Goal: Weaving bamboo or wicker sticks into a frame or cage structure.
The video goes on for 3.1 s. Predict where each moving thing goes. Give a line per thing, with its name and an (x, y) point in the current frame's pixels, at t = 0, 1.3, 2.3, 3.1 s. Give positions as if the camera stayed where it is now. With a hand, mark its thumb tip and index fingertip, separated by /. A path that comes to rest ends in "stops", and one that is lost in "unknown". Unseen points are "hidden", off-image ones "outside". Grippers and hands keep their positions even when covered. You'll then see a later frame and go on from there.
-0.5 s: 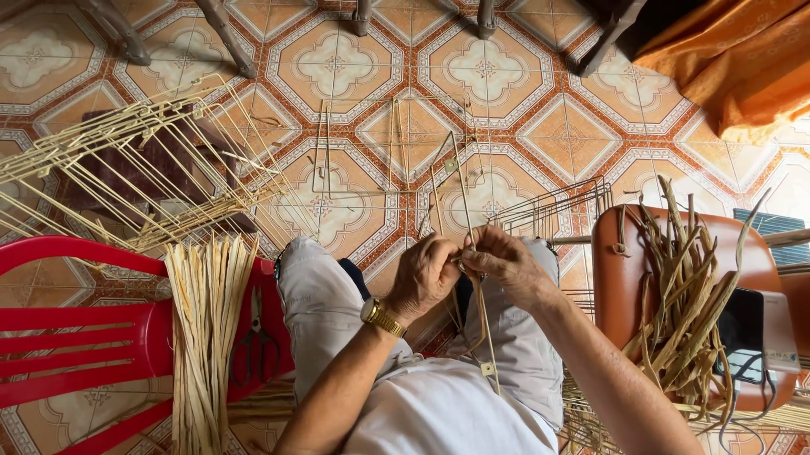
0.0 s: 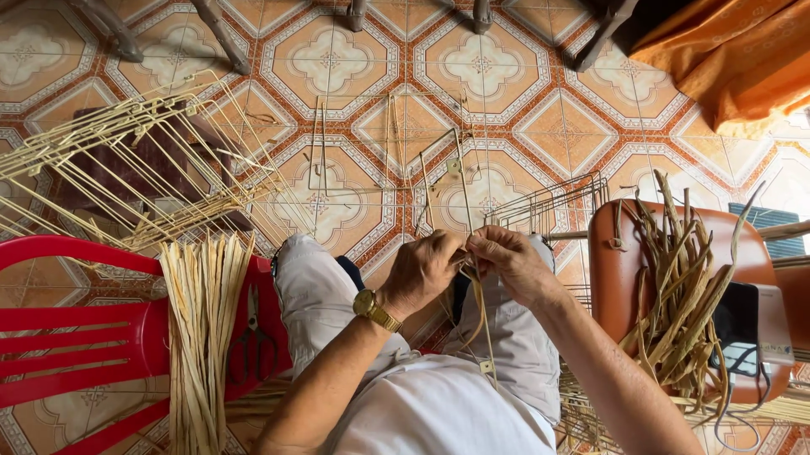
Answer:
thin metal wire frame with tabs: (472, 250) (490, 302) (481, 364) (491, 345)
dried tan wicker strand: (476, 297) (448, 257) (452, 299) (542, 403)
left hand: (457, 257)/(454, 251) (432, 255)/(441, 259) (463, 326)/(463, 325) (435, 369)/(439, 361)
right hand: (475, 242)/(472, 250) (495, 271)/(488, 277) (505, 336)/(496, 340) (461, 359)/(469, 352)

